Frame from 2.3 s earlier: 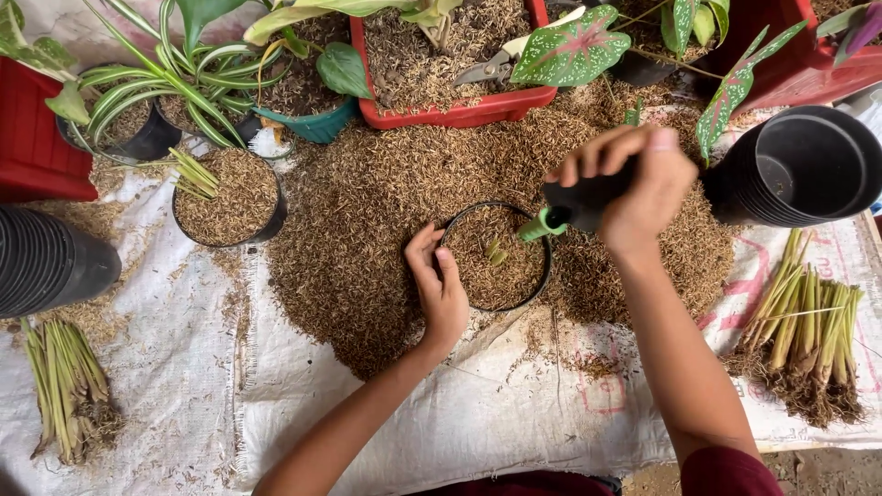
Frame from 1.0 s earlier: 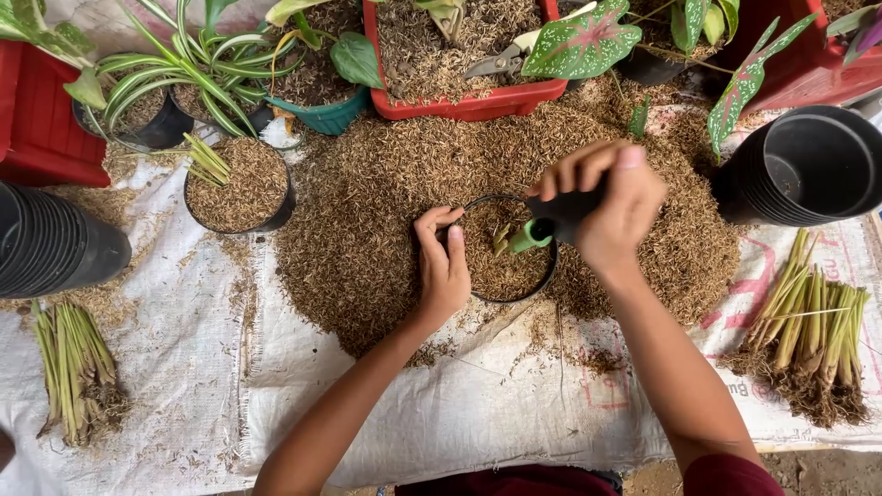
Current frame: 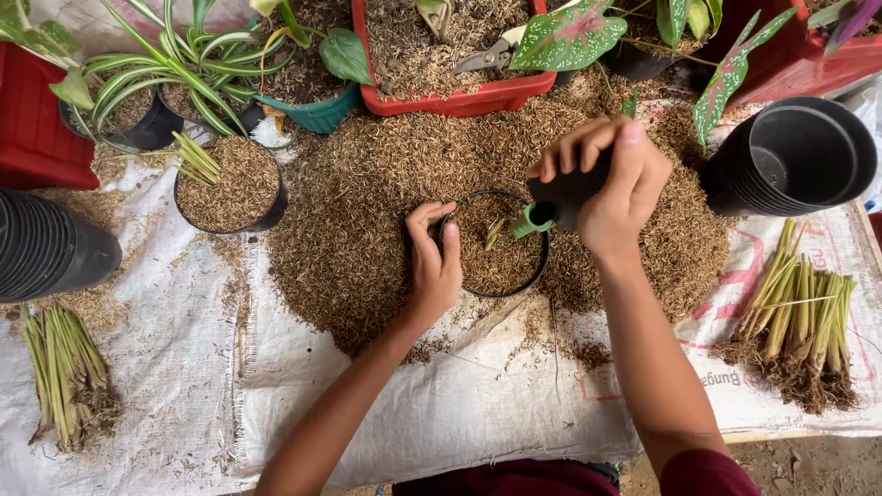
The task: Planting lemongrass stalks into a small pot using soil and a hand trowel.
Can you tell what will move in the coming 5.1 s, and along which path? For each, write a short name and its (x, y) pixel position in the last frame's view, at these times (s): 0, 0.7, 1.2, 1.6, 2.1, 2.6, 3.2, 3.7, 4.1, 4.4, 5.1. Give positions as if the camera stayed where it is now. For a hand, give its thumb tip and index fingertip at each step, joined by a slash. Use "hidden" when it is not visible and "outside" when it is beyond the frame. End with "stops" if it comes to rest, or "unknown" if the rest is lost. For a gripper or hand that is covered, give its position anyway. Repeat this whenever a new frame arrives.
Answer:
hand trowel with green handle: (554, 204) (532, 212) (518, 233) (544, 234) (555, 223) (570, 218) (567, 196) (552, 200) (546, 198) (542, 195) (577, 198)
left hand: (449, 223)/(443, 209) (452, 220)/(452, 208) (452, 227)/(445, 211) (448, 228)/(442, 213) (445, 225)/(440, 210) (450, 231)/(443, 216) (458, 234)/(442, 215) (468, 240)/(442, 220) (447, 230)/(435, 214) (464, 239)/(437, 220) (475, 243)/(440, 218)
right hand: (638, 126)/(585, 175) (605, 155)/(553, 191) (565, 182)/(526, 225) (606, 180)/(566, 232) (633, 164)/(583, 211) (651, 162)/(599, 208) (647, 146)/(594, 180) (630, 145)/(576, 178) (650, 162)/(582, 165) (623, 160)/(565, 165) (671, 153)/(605, 160)

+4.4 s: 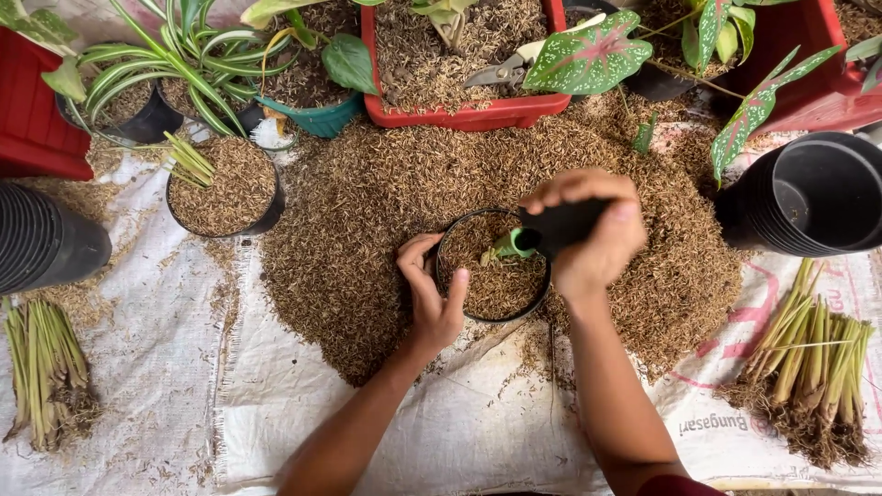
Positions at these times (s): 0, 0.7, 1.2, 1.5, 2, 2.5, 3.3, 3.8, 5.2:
hand trowel with green handle: (546, 233) (583, 241) (582, 237) (571, 228) (568, 240) (564, 241) (580, 238) stops
right hand: (636, 205)/(572, 202) (690, 203)/(617, 203) (717, 218)/(640, 200) (687, 209)/(615, 193) (694, 217)/(620, 206) (701, 224)/(628, 214) (711, 222)/(636, 206) (733, 212)/(655, 199) (716, 225)/(637, 210)

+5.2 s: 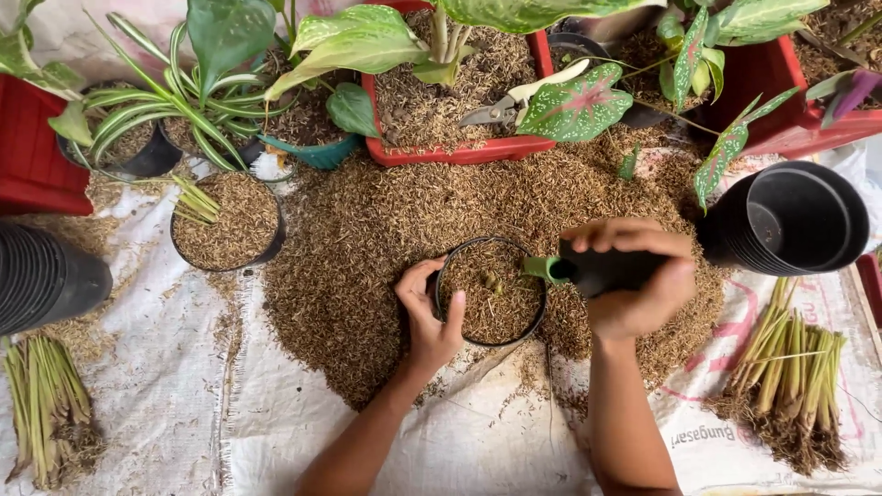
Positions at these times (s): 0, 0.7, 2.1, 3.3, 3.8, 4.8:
hand trowel with green handle: (579, 269) (577, 263) (569, 250) (550, 236) (602, 243) (605, 276)
right hand: (694, 259)/(624, 243) (668, 239)/(603, 231) (681, 231)/(611, 222) (528, 226)/(552, 174) (538, 264)/(548, 226) (621, 306)/(613, 273)

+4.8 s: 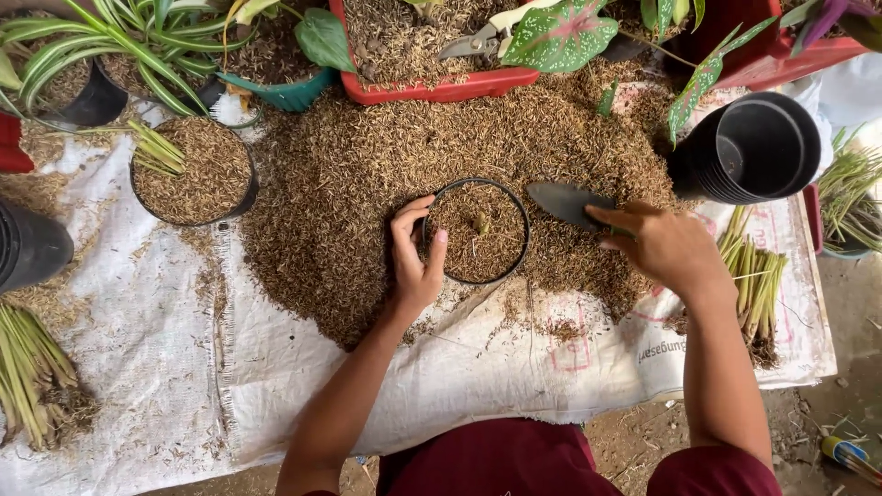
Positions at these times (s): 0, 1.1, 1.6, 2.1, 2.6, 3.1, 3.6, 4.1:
hand trowel with green handle: (584, 211) (534, 195) (549, 196) (535, 173) (509, 208) (508, 204) (558, 223) (534, 185)
left hand: (440, 229)/(429, 209) (442, 232)/(422, 217) (436, 228)/(420, 213) (438, 260)/(411, 221) (417, 233)/(421, 197) (421, 243)/(421, 210) (429, 260)/(419, 226) (430, 261)/(422, 230)
right hand: (599, 239)/(591, 208) (527, 196)/(522, 185) (559, 207)/(555, 194) (563, 208)/(552, 200) (537, 224)/(537, 220) (542, 219)/(538, 218) (583, 229)/(585, 224) (536, 212)/(533, 205)

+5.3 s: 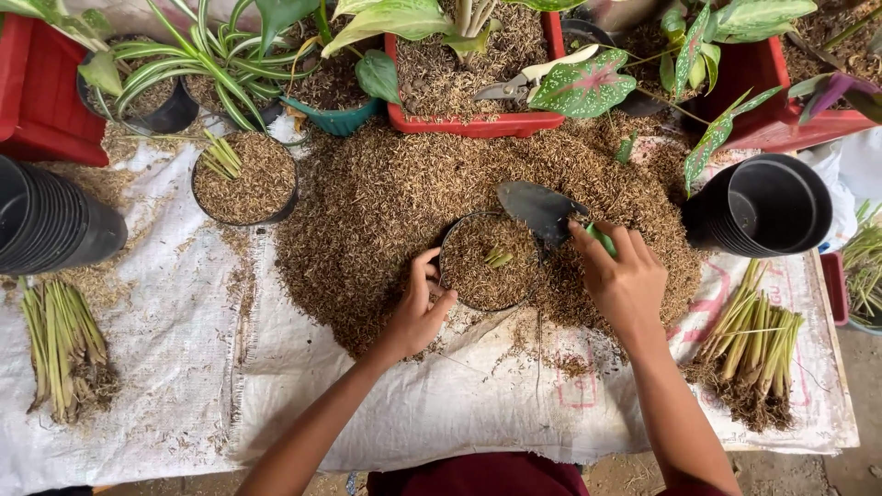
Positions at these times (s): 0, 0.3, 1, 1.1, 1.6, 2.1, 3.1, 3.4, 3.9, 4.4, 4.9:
hand trowel with green handle: (555, 218) (547, 230) (544, 235) (538, 247) (552, 230) (546, 227) (533, 237) (533, 239) (534, 237) (546, 226) (544, 233)
left hand: (450, 293)/(440, 254) (447, 285)/(444, 242) (447, 285)/(443, 255) (443, 272)/(444, 243) (446, 288)/(444, 253) (447, 292)/(440, 258) (446, 266)/(447, 235) (454, 286)/(443, 257) (452, 275)/(442, 251) (449, 274)/(436, 249) (445, 261)/(449, 226)
right hand: (590, 241)/(574, 232) (582, 256)/(569, 255) (579, 256)/(574, 260) (569, 265)/(564, 266) (587, 258)/(577, 258) (587, 251)/(571, 248) (576, 256)/(559, 254) (574, 256)/(562, 250) (575, 263)/(560, 254) (583, 253)/(576, 244) (586, 260)/(582, 246)

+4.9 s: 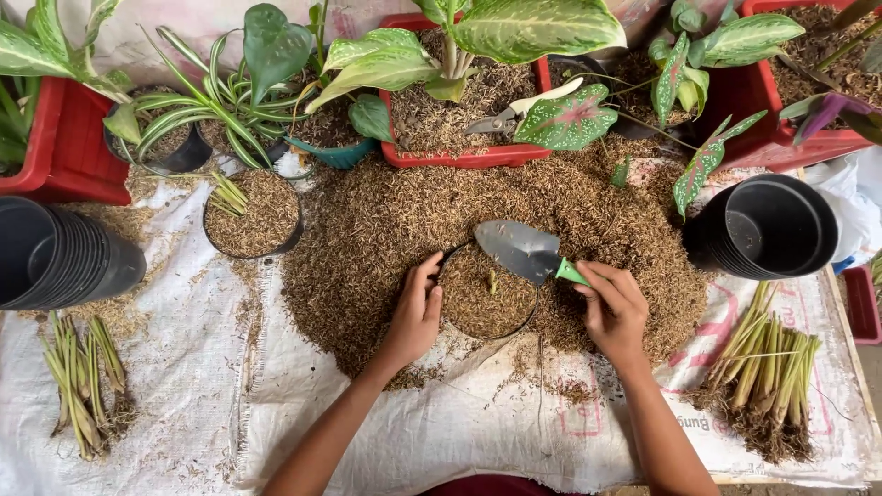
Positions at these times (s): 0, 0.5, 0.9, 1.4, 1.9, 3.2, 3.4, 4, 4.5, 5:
hand trowel with green handle: (537, 258) (531, 267) (530, 264) (529, 262) (524, 264) (544, 250) (526, 268) (540, 262) (527, 268) (637, 257)
left hand: (437, 289)/(441, 254) (437, 292)/(441, 263) (439, 310)/(437, 286) (440, 312)/(436, 279) (439, 310)/(435, 280) (436, 305)/(437, 276) (434, 303)/(437, 271) (435, 298)/(442, 265) (438, 296)/(442, 265) (437, 306)/(432, 278)
right hand: (580, 283)/(575, 270) (573, 292)/(571, 286) (572, 290)/(569, 284) (571, 287)/(565, 278) (569, 284)/(561, 276) (581, 283)/(578, 269) (572, 288)/(568, 278) (589, 285)/(579, 278) (563, 291)/(567, 281) (671, 273)/(671, 253)

